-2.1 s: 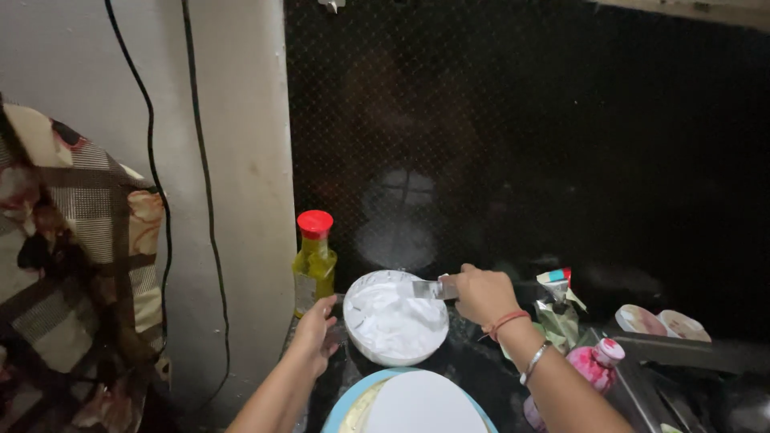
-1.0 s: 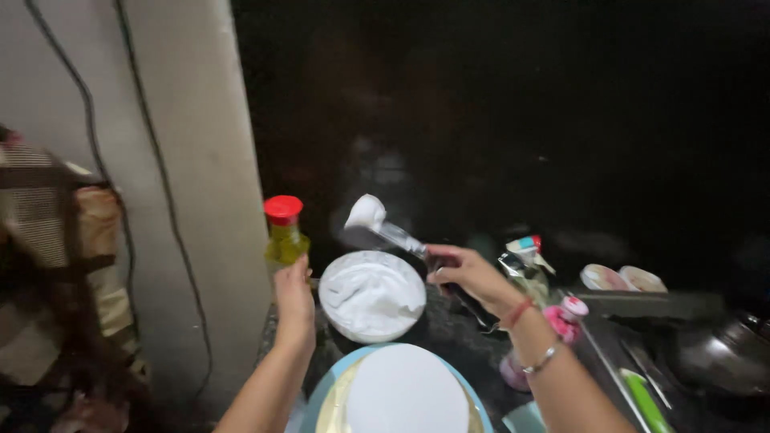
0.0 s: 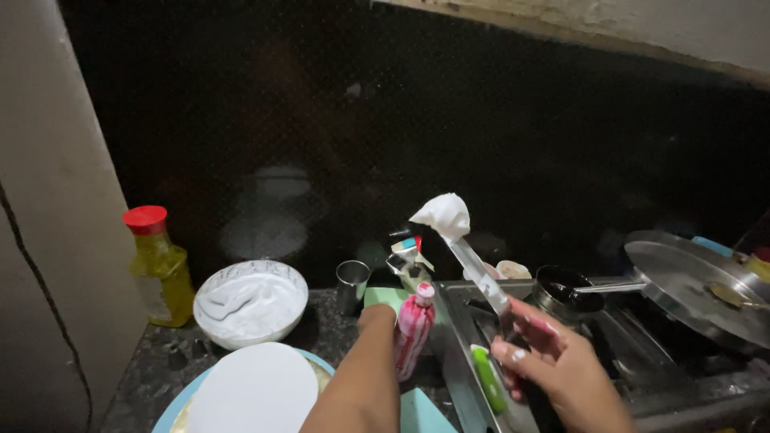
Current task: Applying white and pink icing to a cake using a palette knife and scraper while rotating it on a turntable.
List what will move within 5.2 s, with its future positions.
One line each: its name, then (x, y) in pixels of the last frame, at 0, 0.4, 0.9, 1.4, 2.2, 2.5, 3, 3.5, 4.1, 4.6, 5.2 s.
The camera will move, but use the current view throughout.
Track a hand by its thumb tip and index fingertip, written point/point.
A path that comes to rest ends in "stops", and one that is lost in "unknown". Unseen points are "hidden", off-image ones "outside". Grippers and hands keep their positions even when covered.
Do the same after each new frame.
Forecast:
palette knife with black handle: (493, 295) (503, 309) (490, 311) (500, 314) outside outside outside (419, 418) (271, 269) (285, 290) (281, 280)
small square green bowl: (385, 301) (384, 307) (385, 278) (362, 298) (290, 361) (254, 392) (223, 393) (153, 391) (73, 420) outside (99, 398)
left hand: (381, 312)/(380, 318) (378, 309)/(372, 312) (377, 280)/(375, 284) (391, 235)/(389, 237) (176, 371)/(176, 368) (68, 417)/(105, 417) outside/(35, 419) outside/(2, 412) outside outside outside
right hand: (500, 342)/(501, 306) (512, 353)/(518, 314) (499, 358)/(505, 321) (509, 376)/(508, 335) outside outside outside outside (280, 261)/(279, 266) (295, 286)/(288, 284) (290, 277)/(288, 272)

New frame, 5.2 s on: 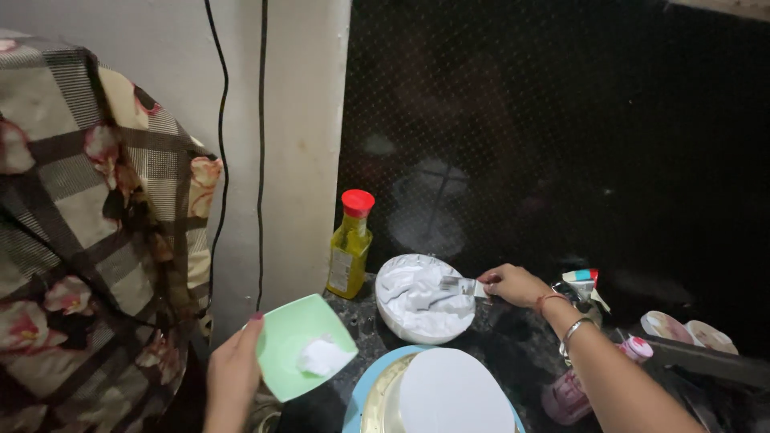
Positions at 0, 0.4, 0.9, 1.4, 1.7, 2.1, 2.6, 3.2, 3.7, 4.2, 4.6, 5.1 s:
palette knife with black handle: (472, 287) (458, 287) (453, 364) (508, 291) (432, 290) (423, 287) (442, 290) stops
small square green bowl: (303, 346) (348, 314) (354, 321) (319, 340) (322, 361) (313, 363) (293, 374) outside outside outside stops
pink food colouring bottle: (584, 387) (584, 387) (584, 387) (584, 387) (584, 387) (584, 387) (584, 387) (613, 388) outside outside outside outside
left hand: (255, 320)/(259, 329) (306, 281)/(315, 296) (307, 287)/(317, 306) (265, 316)/(278, 324) (277, 343)/(287, 352) (274, 354)/(284, 358) (249, 372)/(261, 370) (269, 432)/outside outside outside outside outside
right hand: (487, 288)/(480, 281) (479, 296)/(468, 294) (501, 414)/(457, 364) (534, 312)/(524, 287) (450, 319)/(434, 284) (435, 309)/(420, 278) (556, 323)/(585, 295) (592, 379)/(653, 380) outside outside outside outside

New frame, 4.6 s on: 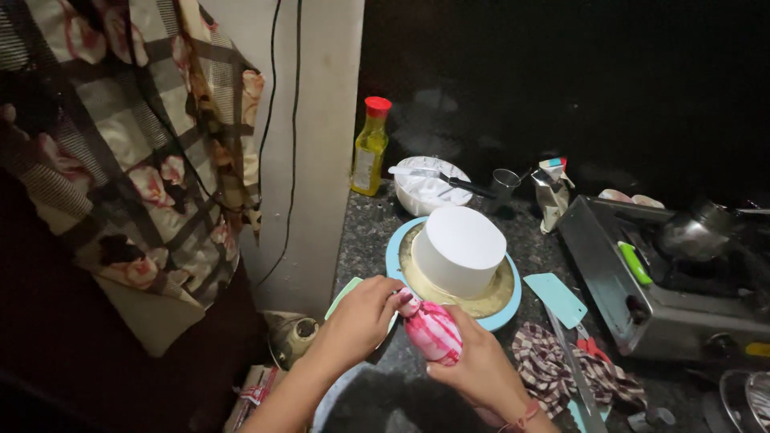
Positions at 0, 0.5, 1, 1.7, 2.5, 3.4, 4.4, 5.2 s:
small square green bowl: (349, 303) (349, 303) (349, 303) (349, 303) (349, 303) (349, 303) (330, 268) (391, 168)
pink food colouring bottle: (443, 343) (447, 351) (443, 325) (435, 288) (463, 298) (605, 196) (570, 204) (570, 204)
left hand: (402, 296)/(403, 292) (412, 298)/(412, 278) (394, 247)/(383, 256) (327, 245)/(323, 251) (455, 210)/(446, 213) (342, 266)/(320, 258) (295, 265)/(294, 273) (362, 158)/(378, 167)
right hand: (431, 368)/(443, 304) (429, 370)/(445, 297) (440, 356)/(443, 293) (429, 316)/(423, 261) (435, 311)/(452, 261) (576, 193)/(613, 173) (577, 228)/(608, 217) (459, 183)/(449, 166)

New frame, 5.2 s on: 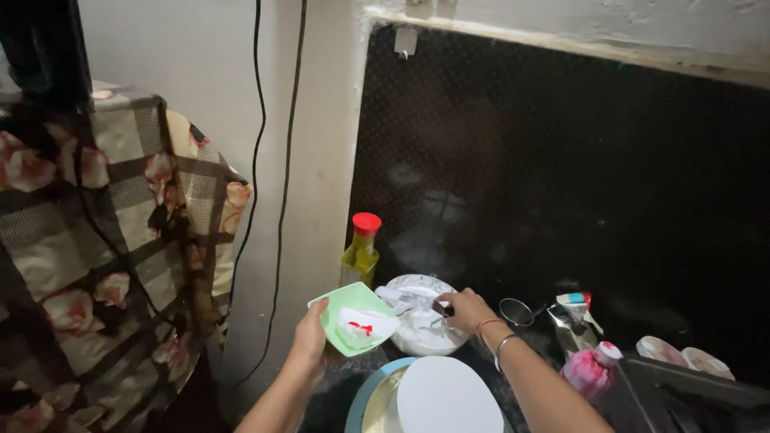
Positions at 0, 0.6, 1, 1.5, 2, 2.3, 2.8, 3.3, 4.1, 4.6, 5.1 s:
palette knife with black handle: (431, 304) (463, 360) outside outside outside outside outside outside outside outside outside
small square green bowl: (355, 319) (364, 344) (379, 396) (372, 428) outside outside outside outside (361, 426) (352, 410) (367, 432)
left hand: (325, 300)/(346, 307) (327, 304)/(352, 316) (340, 334)/(365, 350) (330, 358)/(365, 378) (334, 372)/(366, 403) (335, 385)/(357, 408) (331, 384)/(359, 406) (327, 380)/(340, 404) (300, 368)/(326, 400) (284, 363)/(323, 390) (293, 373)/(335, 379)
right hand: (447, 324)/(437, 301) (505, 374)/(462, 335) outside outside outside outside outside outside outside unknown

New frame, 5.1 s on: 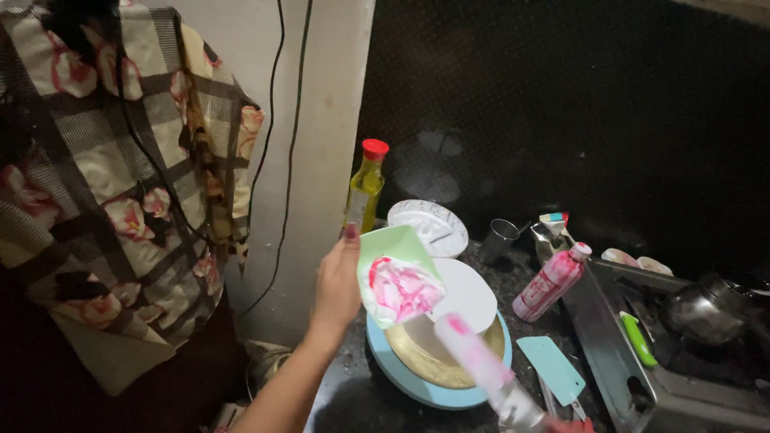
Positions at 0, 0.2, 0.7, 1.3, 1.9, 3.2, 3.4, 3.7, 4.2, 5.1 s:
palette knife with black handle: (505, 392) (538, 368) (536, 391) (518, 414) (518, 409) hidden hidden (494, 421) (494, 393) (475, 401)
small square green bowl: (399, 274) (424, 282) (458, 302) (433, 345) (421, 343) (324, 340) (319, 323) (335, 310) (335, 325) (337, 325)
left hand: (345, 227)/(369, 245) (386, 227)/(399, 242) (429, 236)/(430, 261) (415, 273)/(419, 300) (403, 274)/(397, 305) (297, 298)/(314, 319) (284, 292)/(317, 303) (295, 295)/(333, 296) (295, 310)/(340, 310) (296, 313)/(342, 308)
right hand: outside/(573, 402) (592, 413)/(570, 373) (587, 426)/(566, 396) outside/(548, 424) outside/(539, 425) unknown

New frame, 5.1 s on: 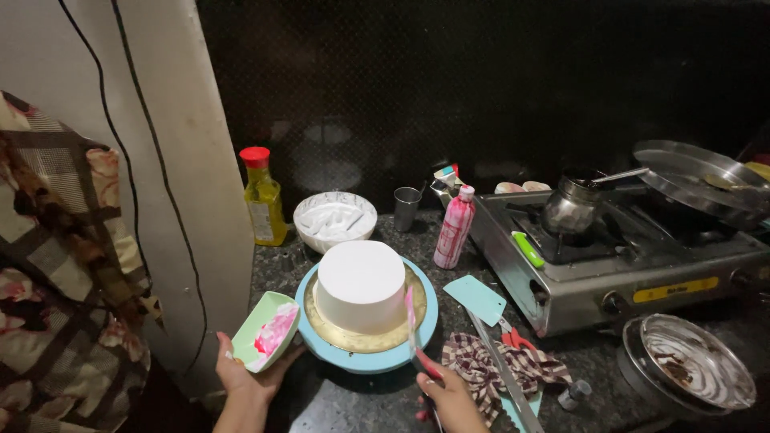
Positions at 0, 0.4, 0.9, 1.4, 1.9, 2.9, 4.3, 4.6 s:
palette knife with black handle: (414, 346) (416, 364) (411, 353) (401, 368) (399, 354) (403, 371) (429, 377) (347, 396)
small square green bowl: (265, 331) (255, 338) (260, 345) (258, 351) (262, 345) (255, 344) (258, 354) (272, 352)
left hand: (216, 335)/(267, 314) (209, 342)/(265, 322) (213, 349)/(270, 330) (212, 351)/(268, 332) (214, 347)/(270, 328) (209, 346)/(265, 328) (201, 337)/(246, 326) (229, 320)/(246, 310)
right hand: (417, 379)/(417, 355) (423, 405)/(422, 378) (412, 385)/(413, 359) (405, 406)/(407, 375) (393, 393)/(399, 365) (398, 410)/(404, 382) (433, 431)/(434, 395) (411, 429)/(362, 398)

